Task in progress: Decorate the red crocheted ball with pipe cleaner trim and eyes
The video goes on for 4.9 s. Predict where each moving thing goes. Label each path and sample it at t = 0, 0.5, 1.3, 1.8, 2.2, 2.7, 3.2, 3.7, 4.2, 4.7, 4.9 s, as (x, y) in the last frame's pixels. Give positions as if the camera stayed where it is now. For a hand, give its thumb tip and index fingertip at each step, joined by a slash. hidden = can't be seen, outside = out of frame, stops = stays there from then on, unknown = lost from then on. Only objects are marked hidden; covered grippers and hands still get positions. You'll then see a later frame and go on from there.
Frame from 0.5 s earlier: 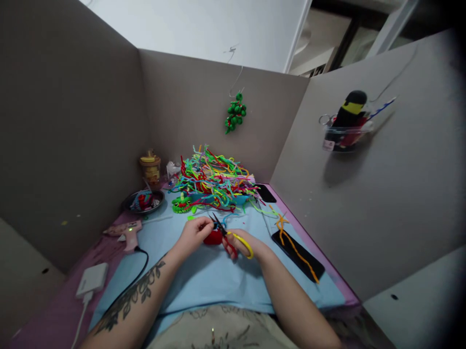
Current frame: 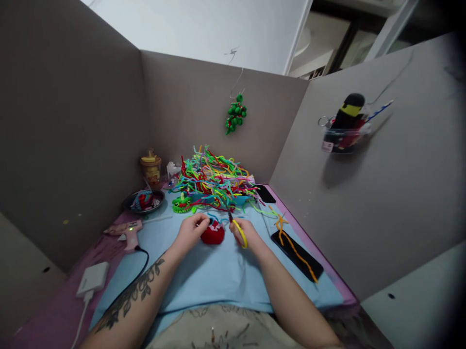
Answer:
red and yellow scissors: (237, 230) (250, 229) (254, 231) stops
black craft eye with blue trim: (210, 221) (204, 214) (219, 229) (218, 228) (217, 228) (199, 211) (206, 217) (212, 222) (216, 223) (218, 231) (218, 229)
blue pipe cleaner: (221, 219) (221, 219) (221, 219) (221, 219) (221, 219) (223, 223) (257, 212) (260, 203) (246, 220) stops
left hand: (209, 221)/(210, 226) (203, 213)/(203, 217) (219, 229)/(216, 234) (219, 226)/(215, 232) (219, 227)/(215, 233) (199, 209)/(197, 213) (206, 216)/(205, 220) (211, 221)/(210, 226) (215, 222)/(213, 227) (219, 229)/(215, 237) (219, 229)/(215, 235)
right hand: (227, 224)/(233, 232) (249, 232)/(253, 231) (224, 231)/(220, 230) (220, 231)/(219, 228) (219, 232)/(218, 229) (231, 226)/(230, 224) (252, 219)/(252, 211) (259, 209)/(257, 208) (220, 226)/(218, 223) (220, 230)/(218, 231) (220, 229)/(219, 230)

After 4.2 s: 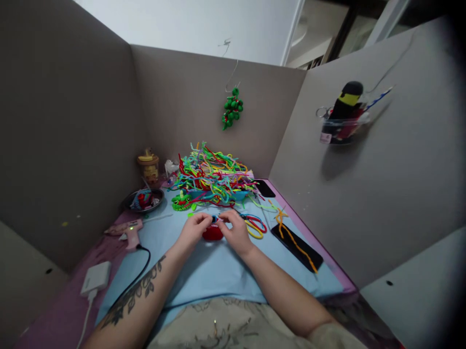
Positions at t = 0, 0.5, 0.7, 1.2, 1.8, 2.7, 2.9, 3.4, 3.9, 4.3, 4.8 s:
black craft eye with blue trim: (215, 219) (217, 227) stops
left hand: (213, 218)/(212, 223) (218, 225)/(214, 232) (218, 225)/(215, 231) (217, 222)/(218, 225) (218, 225)/(215, 230) (215, 226)/(212, 231) (215, 226)/(212, 231) (218, 227)/(219, 227) (216, 226)/(220, 224) (216, 227)/(220, 227) (216, 228)/(221, 223)
right hand: (219, 222)/(217, 219) (219, 226)/(217, 227) (219, 225)/(218, 226) (220, 225)/(222, 226) (219, 225)/(220, 226) (220, 226)/(217, 227) (220, 227)/(216, 228) (220, 224)/(223, 228) stops

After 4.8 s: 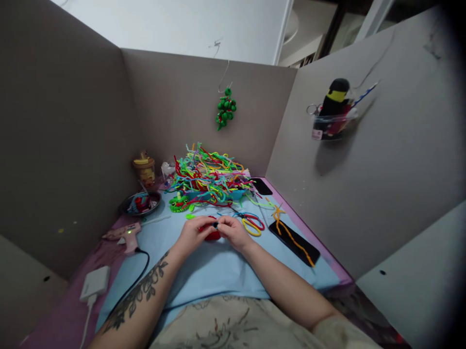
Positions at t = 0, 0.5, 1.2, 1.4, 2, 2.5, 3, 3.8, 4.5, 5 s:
black craft eye with blue trim: (216, 225) (215, 225) (219, 239) (218, 239) (217, 230) (216, 225) stops
left hand: (214, 228)/(218, 222) (213, 227)/(218, 223) (219, 239)/(218, 241) (219, 239)/(218, 242) (214, 229)/(219, 227) (214, 228)/(218, 224) (213, 227)/(218, 224) (212, 227)/(217, 223) (181, 214)/(174, 219) (145, 232)/(131, 232)
right hand: (217, 226)/(220, 230) (217, 228)/(219, 231) (220, 240)/(222, 241) (220, 242)/(222, 242) (218, 231)/(221, 233) (217, 227)/(219, 231) (217, 227)/(218, 230) (216, 226)/(216, 227) (219, 226)/(220, 228) (220, 226)/(220, 229)

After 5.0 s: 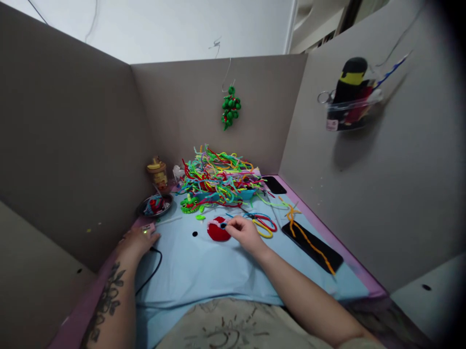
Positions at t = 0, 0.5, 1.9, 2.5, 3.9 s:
pink hot glue gun: (145, 231) hidden (214, 236) stops
black craft eye with blue trim: (224, 225) (224, 224) (244, 224) stops
right hand: (226, 227)/(227, 230) (227, 225)/(228, 227) (242, 228)/(242, 229) stops

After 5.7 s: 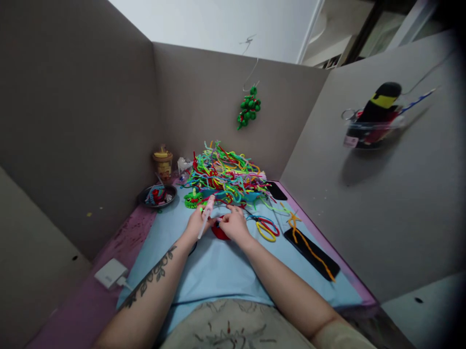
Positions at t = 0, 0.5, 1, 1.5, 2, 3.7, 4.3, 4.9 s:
pink hot glue gun: hidden (216, 209) (209, 208) (217, 210) hidden (162, 238) (157, 238) (166, 233)
white power adapter: (111, 273) (111, 273) (111, 273) (111, 273) (111, 273) hidden hidden (91, 277)
right hand: (221, 221)/(220, 225) (221, 222)/(220, 225) (229, 216)/(225, 217) (225, 228)/(219, 229) (227, 225)/(220, 222) (232, 223)/(227, 223) (159, 261)/(159, 251) (263, 213)/(257, 211)

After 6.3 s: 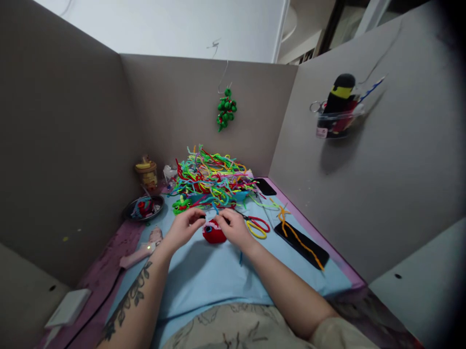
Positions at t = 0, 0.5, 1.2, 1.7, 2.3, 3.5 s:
black craft eye: (205, 215) (212, 224) (214, 222) stops
blue pipe cleaner: (218, 212) (214, 226) (216, 223) stops
left hand: (204, 220)/(205, 218) (210, 226)/(213, 224) (213, 225)/(214, 222) (213, 228)/(216, 218) (213, 229)/(218, 220) (214, 228)/(217, 225)
right hand: (217, 217)/(219, 226) (217, 229)/(212, 226) (221, 222)/(217, 223) stops

